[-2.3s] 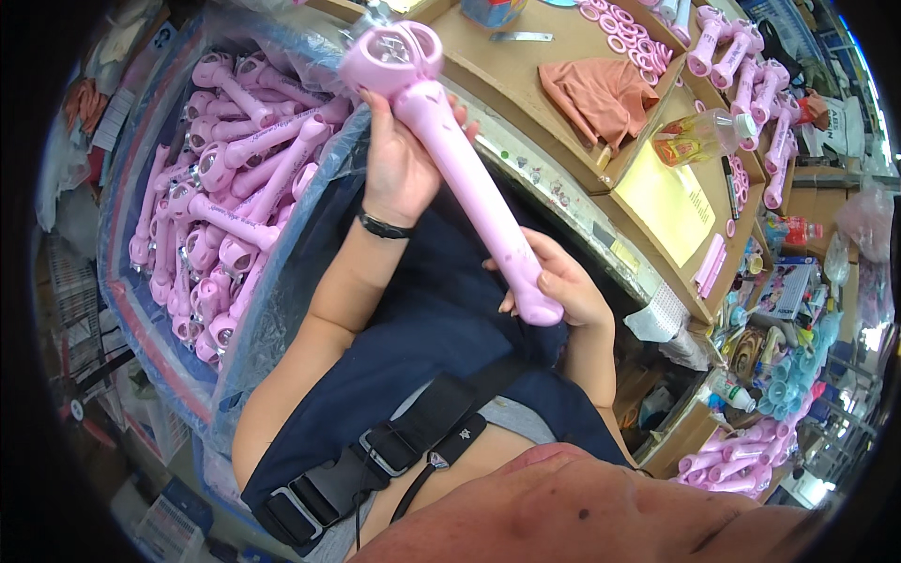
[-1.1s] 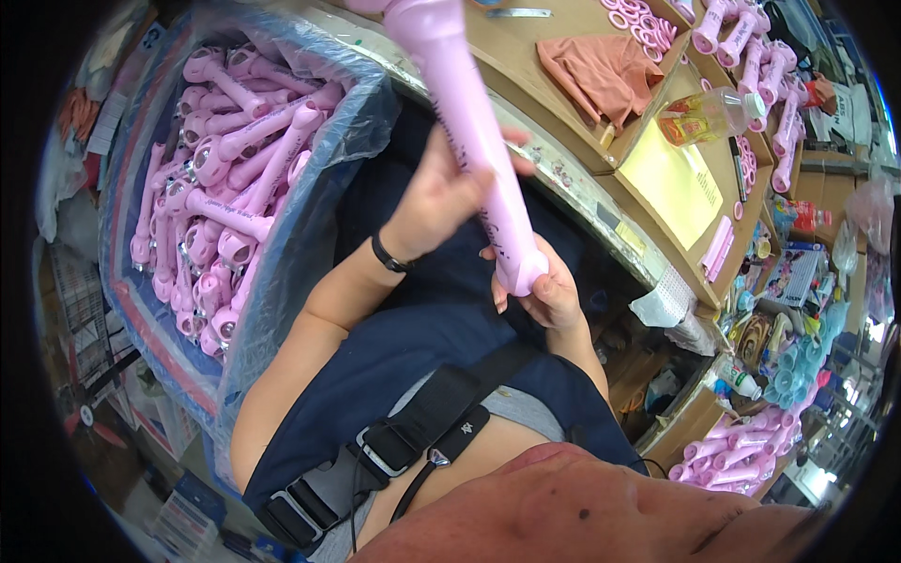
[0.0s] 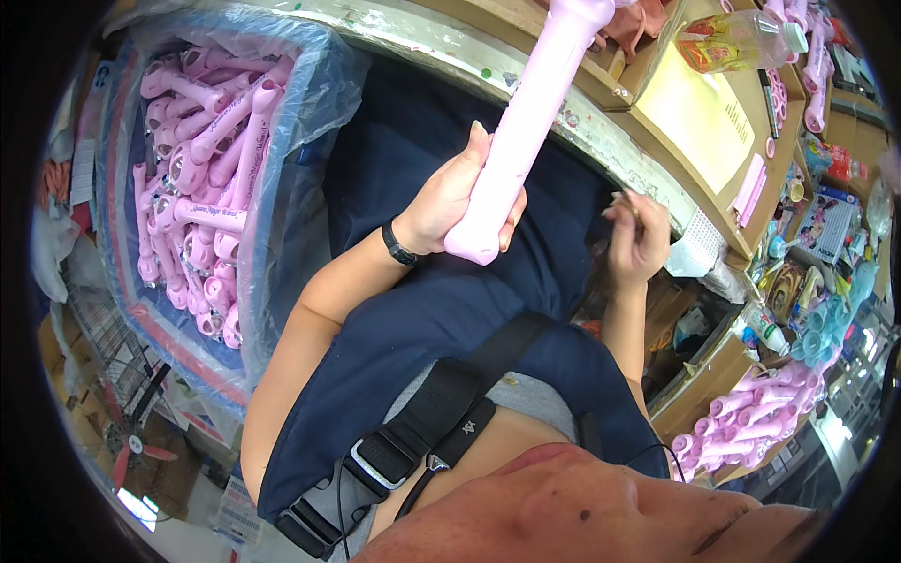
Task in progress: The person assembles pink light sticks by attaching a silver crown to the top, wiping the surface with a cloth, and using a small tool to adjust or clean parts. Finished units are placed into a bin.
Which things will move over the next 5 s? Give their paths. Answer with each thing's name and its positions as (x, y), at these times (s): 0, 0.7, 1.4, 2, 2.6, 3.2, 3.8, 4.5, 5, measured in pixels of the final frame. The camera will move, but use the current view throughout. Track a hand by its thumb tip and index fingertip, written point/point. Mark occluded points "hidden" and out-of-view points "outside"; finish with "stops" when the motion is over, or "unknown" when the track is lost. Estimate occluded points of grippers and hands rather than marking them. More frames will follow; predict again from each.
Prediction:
pink light stick with silver crown: (536, 96) (538, 99) (543, 99) (542, 87) (558, 95) (384, 151) (317, 134) (346, 115) (359, 122)
salmon-colored cloth: (636, 23) (636, 23) (636, 23) (636, 23) (636, 23) (636, 23) outside outside outside
thin needle-tipped tool: hidden hidden hidden hidden hidden hidden (579, 30) (606, 11) (600, 9)
small metal blade: (617, 198) (538, 188) (541, 196) (631, 160) (623, 158) (623, 158) hidden hidden hidden
left hand: (467, 125)/(535, 149) (475, 127)/(531, 172) (483, 133)/(533, 169) (516, 178)/(514, 128) (510, 188)/(520, 120) (278, 129)/(414, 34) (236, 95)/(330, 65) (291, 49)/(362, 12) (311, 44)/(382, 16)
right hand: (615, 204)/(620, 193) (555, 209)/(557, 199) (554, 214)/(556, 205) (633, 164)/(639, 158) (525, 176)/(531, 129) (464, 252)/(444, 226) outside (612, 7)/outside (611, 12)/(616, 1)

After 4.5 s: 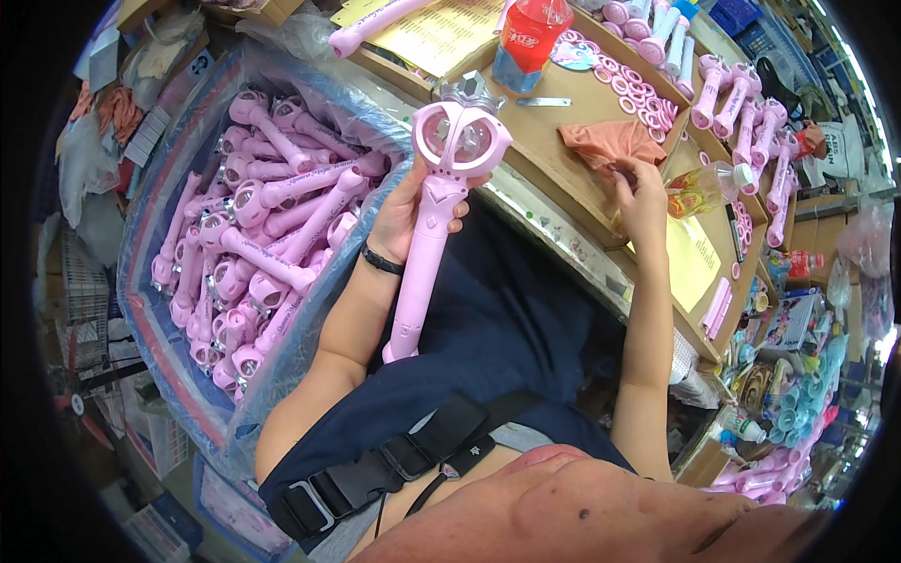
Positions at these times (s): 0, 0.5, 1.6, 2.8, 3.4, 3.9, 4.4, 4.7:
pink light stick with silver crown: (434, 218) (441, 226) (447, 234) (439, 229) (448, 239) (458, 225) (427, 213) (432, 214)
thin needle-tipped tool: (614, 175) (610, 173) (550, 227) (547, 248) (552, 232) (547, 240) (569, 234) (544, 239)
left hand: (413, 153)/(462, 147) (427, 157)/(474, 154) (464, 179)/(468, 169) (449, 166)/(461, 164) (481, 193)/(463, 149) (493, 208)/(455, 144) (422, 193)/(449, 174) (443, 213)/(451, 186)
right hand: (618, 172)/(620, 162) (617, 175)/(621, 167) (546, 237)/(556, 222) (539, 250)/(562, 265) (548, 235)/(558, 238) (556, 235)/(547, 256) (579, 260)/(569, 238) (558, 261)/(545, 243)

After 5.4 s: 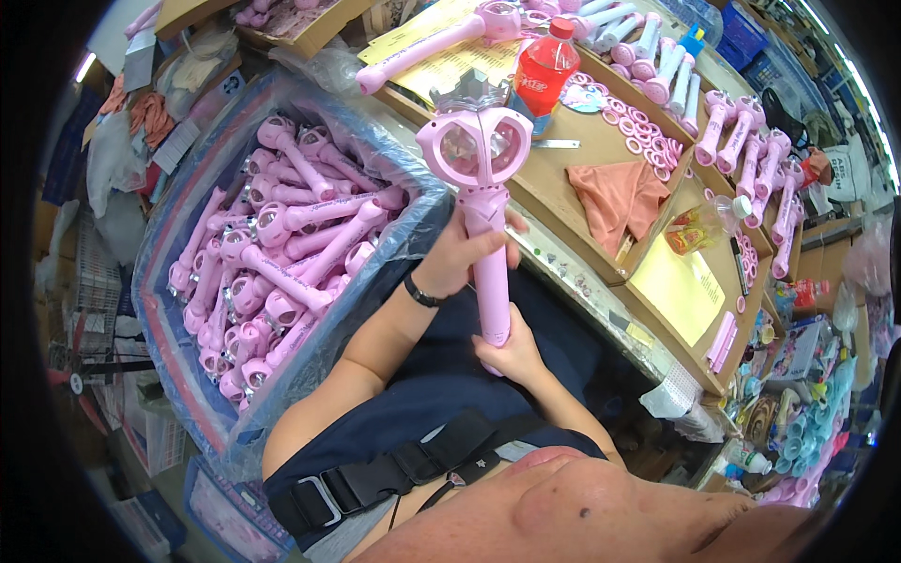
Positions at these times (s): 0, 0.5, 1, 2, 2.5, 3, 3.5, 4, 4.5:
pink light stick with silver crown: (486, 232) (474, 243) (494, 234) (512, 243) (493, 238) (493, 237) (491, 237) (485, 244) (484, 245)
thin needle-tipped tool: (497, 285) (464, 291) (538, 292) (578, 266) (599, 251) (581, 268) (582, 257) (579, 261) (580, 264)
left hand: (486, 223)/(508, 208) (399, 206)/(487, 174) (468, 180)/(427, 143) (526, 246)/(523, 208) (506, 240)/(505, 202) (467, 191)/(512, 202) (493, 215)/(497, 193) (498, 233)/(489, 191) (497, 232)/(493, 198)
right hand: (475, 341)/(486, 313) (480, 358)/(488, 324) (518, 339)/(538, 305) (485, 365)/(482, 330) (597, 266)/(595, 263) (578, 282)/(599, 277) (582, 260)/(591, 249) (584, 263)/(575, 268) (572, 272)/(578, 261)

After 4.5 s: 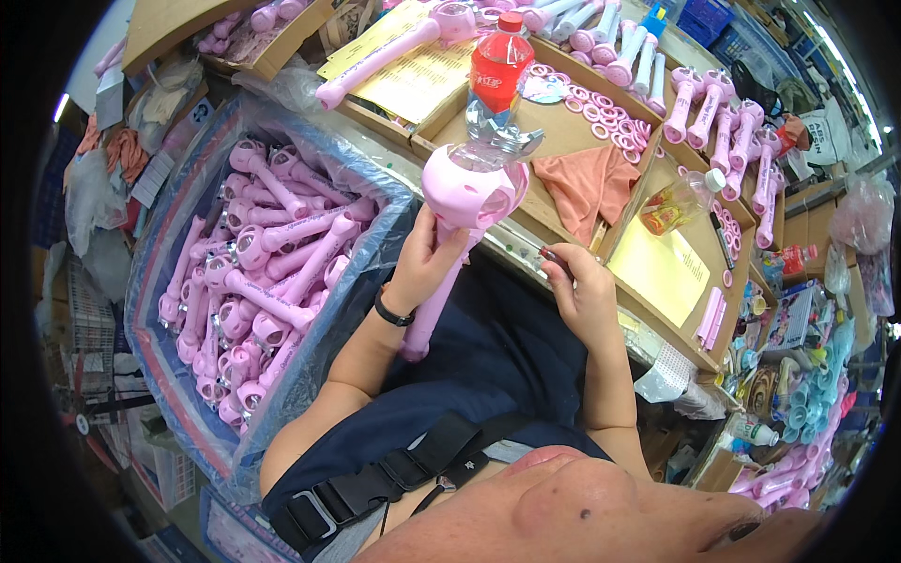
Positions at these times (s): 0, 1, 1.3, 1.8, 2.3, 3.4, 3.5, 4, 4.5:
pink light stick with silver crown: (453, 246) (479, 213) (471, 228) (418, 250) (407, 251) (426, 238) (433, 239) (453, 251) (453, 259)
thin needle-tipped tool: (550, 256) (471, 282) (452, 287) (572, 174) (577, 187) stops
clear label with black text: hidden hidden hidden hidden hidden hidden (737, 266) (563, 294) (534, 273)
left hand: (464, 233)/(457, 199) (491, 224)/(500, 190) (441, 227)/(482, 187) (340, 221)/(407, 166) (328, 230)/(392, 171) (323, 227)/(367, 170) (342, 233)/(378, 181) (383, 282)/(389, 215) (383, 297)/(389, 225)
right hand: (542, 264)/(548, 253) (466, 333)/(480, 304) (460, 348)/(470, 316) (568, 221)/(580, 195) (675, 256)/(691, 245) (740, 264)/(724, 264) (739, 269)/(739, 265) (591, 283)/(592, 279) (556, 271)/(563, 270)

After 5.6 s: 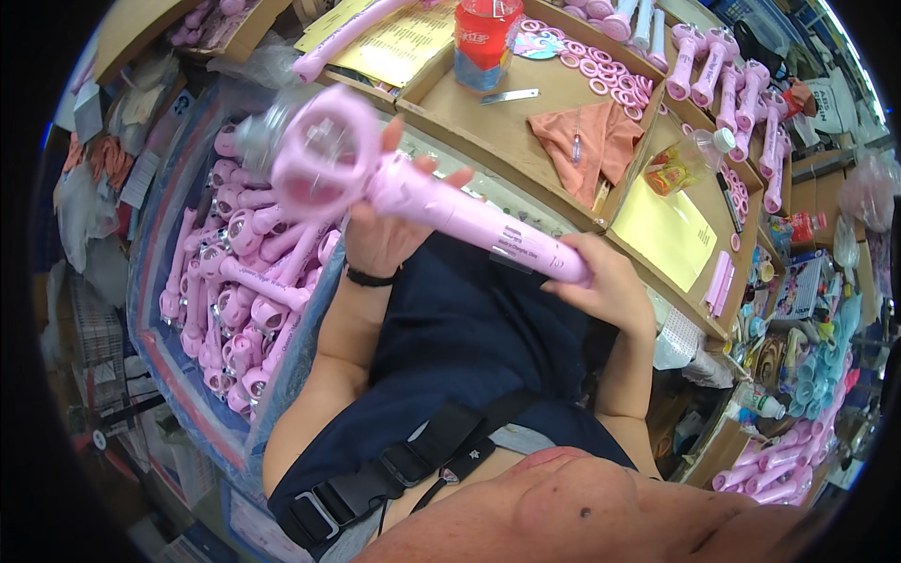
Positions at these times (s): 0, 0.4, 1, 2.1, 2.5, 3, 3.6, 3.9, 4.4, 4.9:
pink light stick with silver crown: (429, 201) (468, 144) (474, 157) (488, 192) (661, 102) (732, 41) (685, 40) (661, 41) stops
clear label with black text: (517, 246) (499, 213) (503, 227) hidden hidden hidden hidden hidden hidden hidden
left hand: (343, 218)/(399, 131) (488, 185)/(454, 141) (460, 180)/(513, 205) (500, 218)/(506, 184) (486, 169)/(498, 153) (442, 268)/(446, 264) (392, 293)/(396, 289) (325, 292)/(331, 279) (285, 283)/(294, 284) (271, 258)/(283, 260)
right hand: (548, 286)/(561, 240) (492, 268)/(519, 244) (493, 288)/(517, 259) (479, 316)/(495, 295) (606, 245)/(611, 209) (717, 65)/(714, 68) (667, 59)/(672, 41) (683, 55)/(679, 44) (713, 140)/(711, 124) (570, 116)/(587, 107)

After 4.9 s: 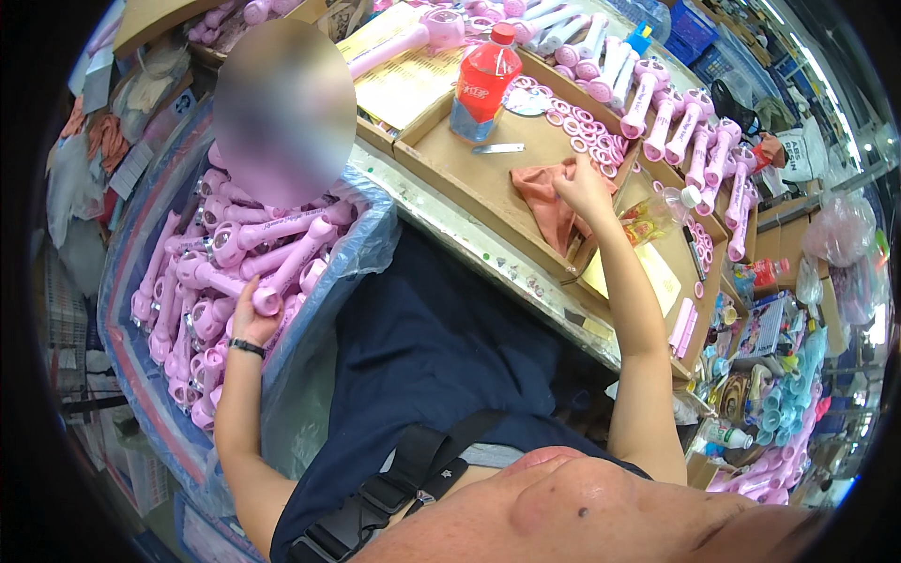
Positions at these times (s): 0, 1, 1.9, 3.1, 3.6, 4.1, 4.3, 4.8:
pink light stick with silver crown: (225, 283) (542, 255) (557, 235) (429, 237) (399, 236) (470, 260) (488, 264) (500, 274)
salmon-colored cloth: (556, 197) (524, 232) (498, 246) (462, 361) (475, 377) (560, 191) stops
small metal blade: hidden hidden hidden hidden hidden hidden (577, 321) (516, 322)
left hand: (251, 277)/(262, 281) (512, 326)/(515, 301) (455, 301)/(450, 259) (398, 178)/(417, 180) (323, 175)/(396, 148) (436, 261)/(473, 259) (461, 266)/(493, 281) (473, 258)/(514, 282)
right hand: (551, 171)/(566, 163) (565, 221)/(587, 204) (534, 218)/(517, 206) (472, 339)/(491, 310) (487, 324)/(456, 349) (603, 228)/(629, 214) (575, 323)/(585, 313) (531, 329)/(535, 319)

